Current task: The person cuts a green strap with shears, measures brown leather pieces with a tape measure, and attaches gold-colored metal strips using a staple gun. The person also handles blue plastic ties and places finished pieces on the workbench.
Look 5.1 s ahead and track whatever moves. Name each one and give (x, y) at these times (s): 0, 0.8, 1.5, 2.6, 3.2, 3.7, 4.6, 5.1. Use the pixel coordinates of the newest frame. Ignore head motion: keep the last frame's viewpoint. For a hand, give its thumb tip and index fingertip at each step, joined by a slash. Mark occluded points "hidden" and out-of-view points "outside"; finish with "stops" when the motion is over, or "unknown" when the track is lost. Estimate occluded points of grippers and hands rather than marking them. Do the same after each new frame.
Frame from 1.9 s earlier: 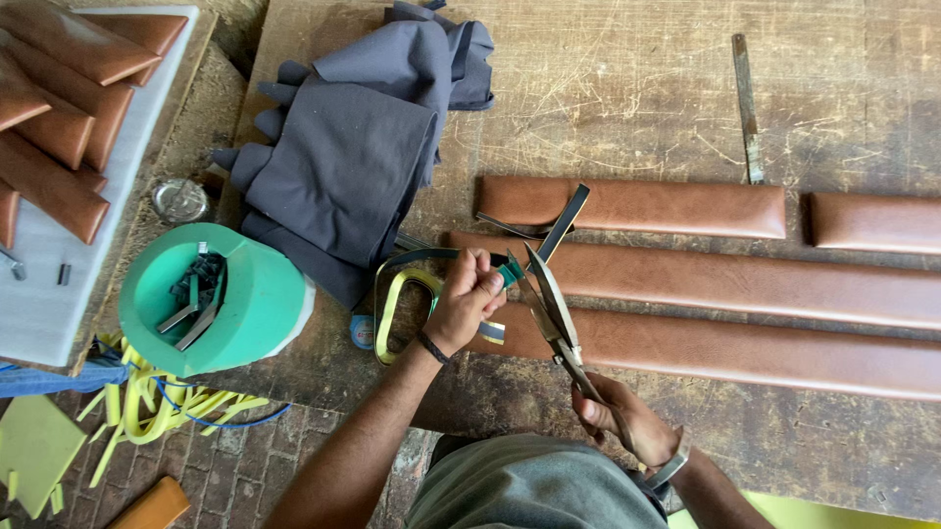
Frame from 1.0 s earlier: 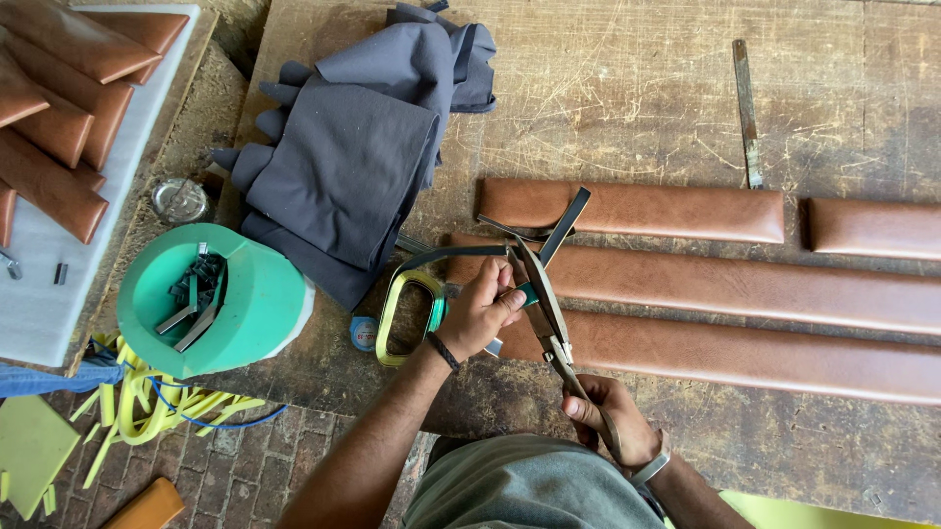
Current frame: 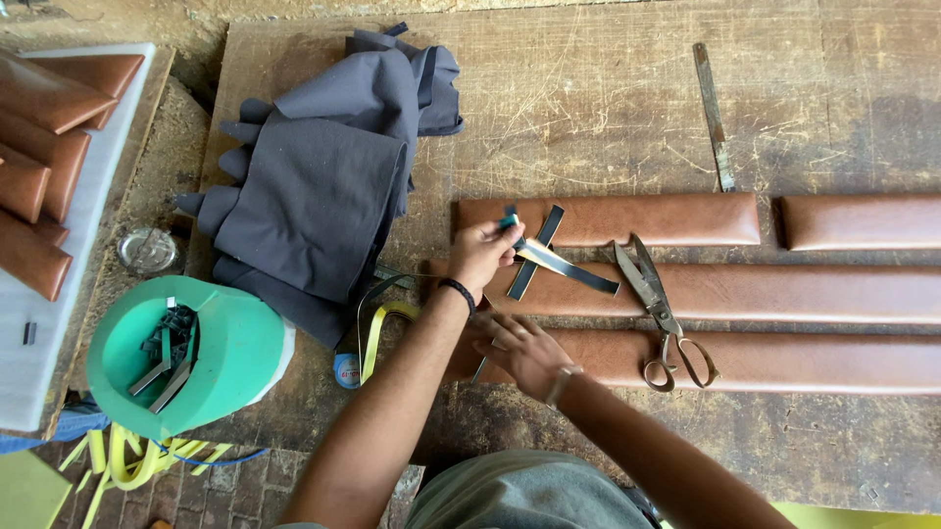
large metal shears: (663, 314) (663, 314) (663, 314) (667, 314) (668, 311) (612, 341) (528, 354) (532, 345)
green and black trim strip: hidden (509, 315) (482, 294) (500, 289) (498, 273) (487, 266) (512, 288) (513, 289)
left hand: (520, 230)/(522, 231) (498, 305)/(502, 277) (472, 258)/(464, 241) (496, 292)/(503, 306) (494, 275)/(503, 291) (487, 273)/(494, 286) (512, 296)/(508, 311) (515, 295)/(512, 309)
right hand: (517, 356)/(478, 344) (526, 336)/(513, 326) (503, 338)/(485, 334) (653, 354)/(670, 336) (664, 359)/(695, 340) (613, 388)/(611, 394) (552, 408)/(552, 413) (538, 397)/(546, 406)

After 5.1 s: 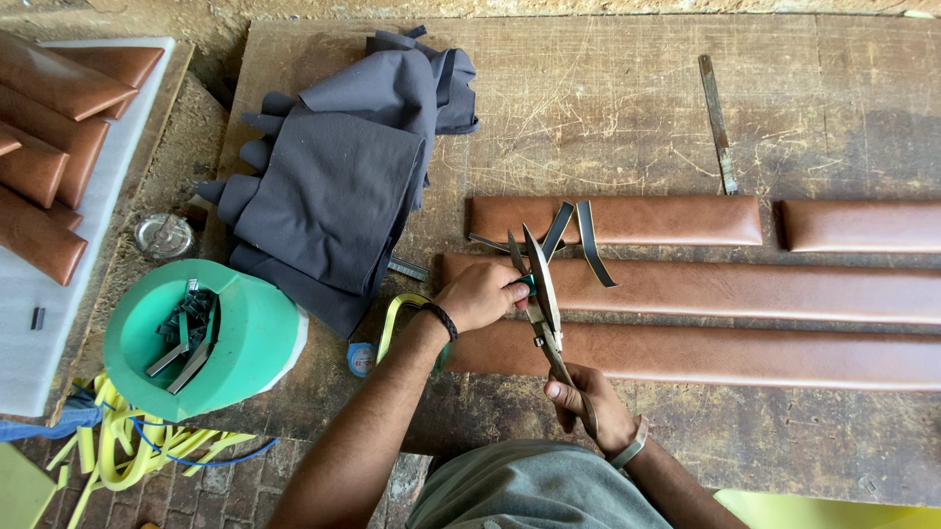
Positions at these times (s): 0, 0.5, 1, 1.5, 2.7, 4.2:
large metal shears: (547, 332) (654, 310) (656, 308) (656, 308) (656, 308) (535, 357)
coil of green and gold trim: (406, 323) (415, 336) (415, 336) (421, 358) (427, 353) (416, 351)
green and black trim strip: (525, 282) (494, 253) (489, 238) (514, 264) hidden hidden
left hand: (527, 288)/(523, 302) (496, 252)/(505, 258) (494, 230)/(489, 223) (485, 308)/(490, 297) (470, 286)/(460, 244) (470, 265)/(474, 276)
right hand: (548, 388)/(554, 399) (636, 351)/(646, 349) (527, 315)/(485, 301) (510, 258)/(506, 254) (504, 318)/(505, 291) (561, 416)/(552, 415)

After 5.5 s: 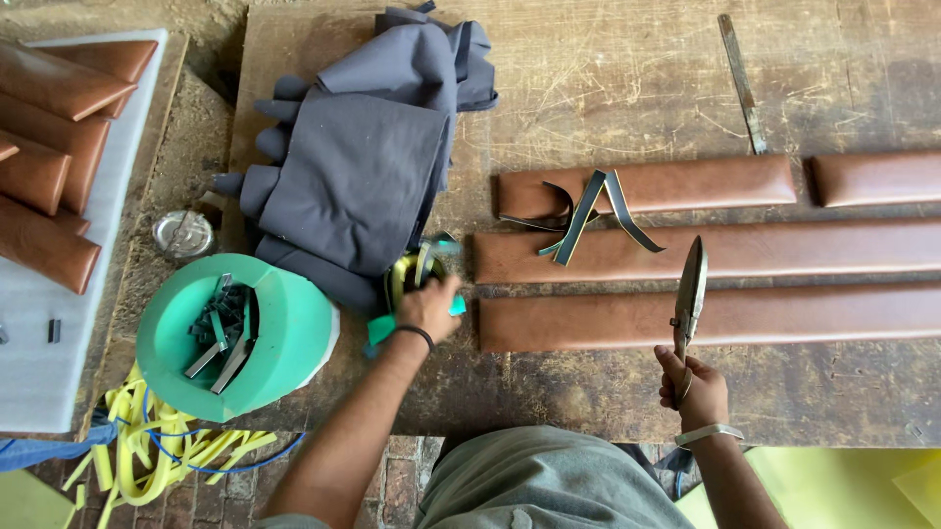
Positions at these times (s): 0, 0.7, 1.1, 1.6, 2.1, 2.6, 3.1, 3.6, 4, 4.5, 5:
large metal shears: (684, 326) (748, 298) stops
gold trim strip: (453, 306) (627, 297) (632, 304) (668, 269) (694, 265) (693, 282) (695, 271) (699, 277) (707, 273) (732, 280) (734, 280)
gold trim strip: hidden (711, 271) (730, 263) (781, 222) stops
left hand: (459, 318)/(452, 282) (618, 250)/(619, 278) (603, 264)/(609, 272) (583, 265)/(582, 268) (674, 253)/(668, 240) (666, 249)/(659, 249) (674, 245)/(669, 241) (669, 256)/(665, 253) (690, 251)/(680, 242) (708, 251)/(704, 243) (726, 254)/(717, 234)
right hand: (659, 349)/(663, 368) (661, 341)/(671, 315) (633, 286)/(635, 274) (732, 245)/(684, 248) (674, 268)/(671, 261) (673, 270)/(674, 247) (670, 268)/(667, 258) (675, 272)/(675, 249) (677, 269)/(674, 257) (705, 274)/(708, 239) (693, 271)/(689, 269)

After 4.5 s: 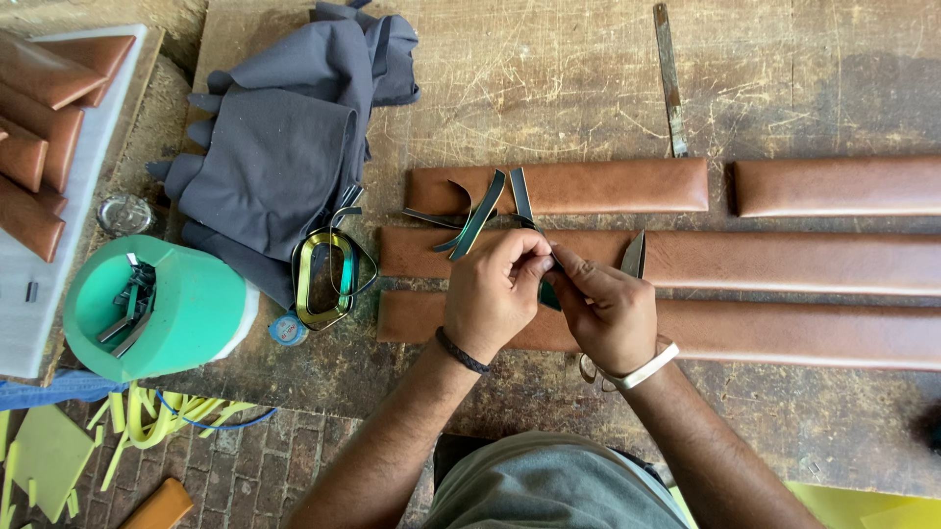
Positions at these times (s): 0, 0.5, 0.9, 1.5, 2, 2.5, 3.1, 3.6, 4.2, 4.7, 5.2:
gold trim strip: (548, 287) (552, 287) (549, 287) (519, 309) (532, 302) (601, 201) (641, 180) stops
gold trim strip: (534, 233) (534, 233) (534, 233) (534, 233) (534, 233) (534, 233) (540, 238) (537, 263) (544, 283) (549, 264) (551, 258)
green and black trim strip: (453, 241) (453, 241) (453, 241) (453, 241) (453, 241) (453, 241) (456, 255) (543, 402) stops
blue plastic film strip: hidden hidden hidden hidden hidden (440, 242) (458, 261) (491, 267) (522, 240) (532, 245) (535, 245)
left hand: (552, 256)/(546, 248) (553, 261)/(545, 240) (544, 260)/(538, 256) (522, 304)/(511, 302) (515, 283)/(515, 283) (367, 223)/(370, 226) (458, 278)/(469, 281) (535, 266)/(534, 243) (529, 280)/(522, 273) (538, 291)/(533, 270) (538, 282)/(535, 261)
right hand: (552, 279)/(553, 244) (554, 275)/(554, 272) (551, 288)/(548, 264) (585, 244)/(571, 269) (549, 301)/(543, 286) (658, 216)/(652, 212) (554, 265)/(554, 256) (545, 281)/(540, 268) (537, 303)/(539, 297) (537, 296)/(534, 293) (543, 296)/(538, 288)

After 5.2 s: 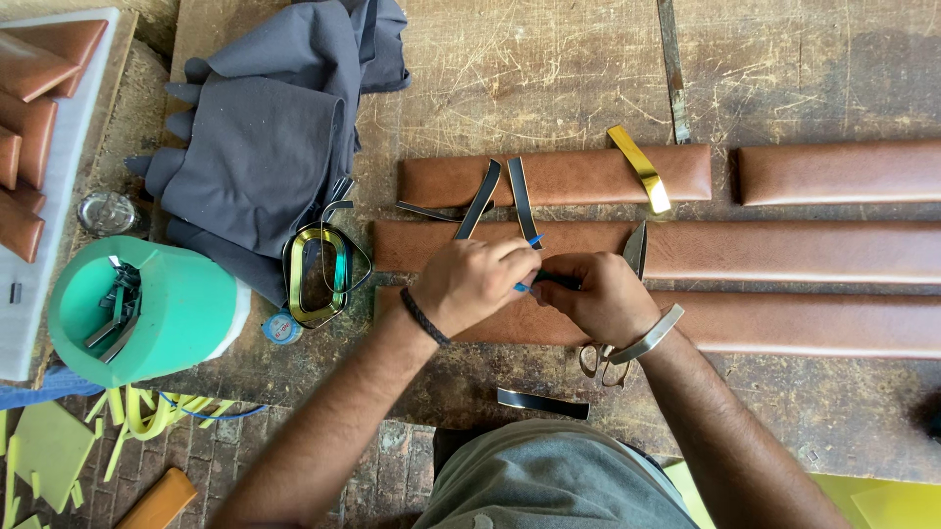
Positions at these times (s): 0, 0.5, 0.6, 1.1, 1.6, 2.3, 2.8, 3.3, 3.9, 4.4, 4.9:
large metal shears: (623, 300) (623, 300) (623, 300) (623, 300) (624, 306) (798, 277) stops
black gold-edged trim strip: (478, 203) (478, 203) (478, 203) (478, 203) (478, 203) (478, 203) (478, 203) (478, 203) (478, 203) (455, 178) (384, 166)
curved dark trim strip: (431, 213) (431, 213) (431, 213) (431, 213) (431, 213) (431, 213) (431, 213) (431, 213) (431, 213) (373, 189) hidden
gold trim strip: (556, 279) (567, 301) (571, 300) (731, 226) (637, 283) (558, 410) (591, 380) (602, 377) (606, 171) (708, 182) (751, 157)
green and black trim strip: (543, 403) (543, 403) (543, 403) (543, 403) (543, 403) (522, 402) (528, 381) (535, 362) (616, 105) (659, 113) (659, 113)
blue plastic film strip: (534, 241) hidden hidden hidden (485, 318) (421, 360) (422, 346) (435, 238) (451, 70) stops
blue plastic film strip: hidden (532, 280) (537, 286) (530, 260) (517, 302) (380, 310) (419, 287) (419, 184) (472, 83) stops
left hand: (537, 279)/(533, 258) (544, 274)/(532, 256) (548, 283)/(537, 263) (452, 260)/(458, 271) (532, 383)/(516, 370) (382, 317)/(381, 323) (409, 263)/(394, 265) (405, 165)/(418, 165) (490, 151)/(476, 112) (441, 200)/(454, 169) (416, 194)/(381, 164)
right hand: (542, 294)/(537, 285) (554, 272)/(541, 272) (564, 265)/(551, 269) (751, 228)/(740, 224) (612, 299)/(648, 281) (563, 411)/(558, 403) (565, 385)/(565, 373) (572, 369)/(572, 368) (615, 161)/(591, 168) (680, 194)/(728, 173) (703, 179)/(735, 156)

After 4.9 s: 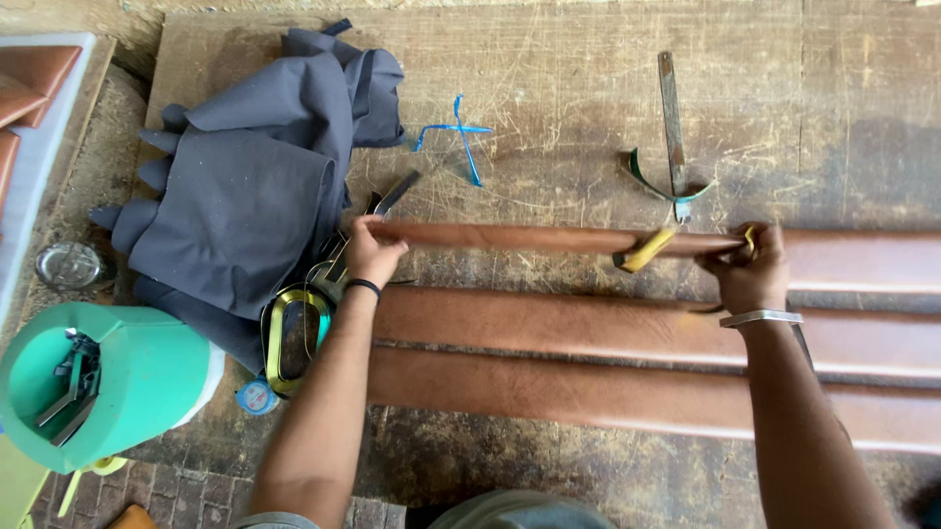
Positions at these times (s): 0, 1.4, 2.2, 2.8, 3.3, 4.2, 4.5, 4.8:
short brown leather panel: (559, 240) (523, 375) stops
blue tape measure: (256, 395) (238, 402) (485, 417) (351, 346) (347, 344) (361, 346) stops
gold trim strip: (750, 238) (501, 402) (552, 476) (718, 354) (662, 371) (562, 402) (560, 424) (554, 416)
left hand: (406, 245)/(370, 213) (287, 388)/(256, 373) (517, 448)/(524, 368) (379, 341)/(374, 333) (372, 339)/(368, 325) (386, 340)/(393, 338) stops
right hand: (699, 250)/(732, 230) (480, 408)/(488, 393) (509, 409)/(518, 407) (688, 352)/(712, 352) (596, 393)/(591, 388) (570, 379)/(570, 374) (570, 393)/(573, 387) (559, 382)/(560, 384)

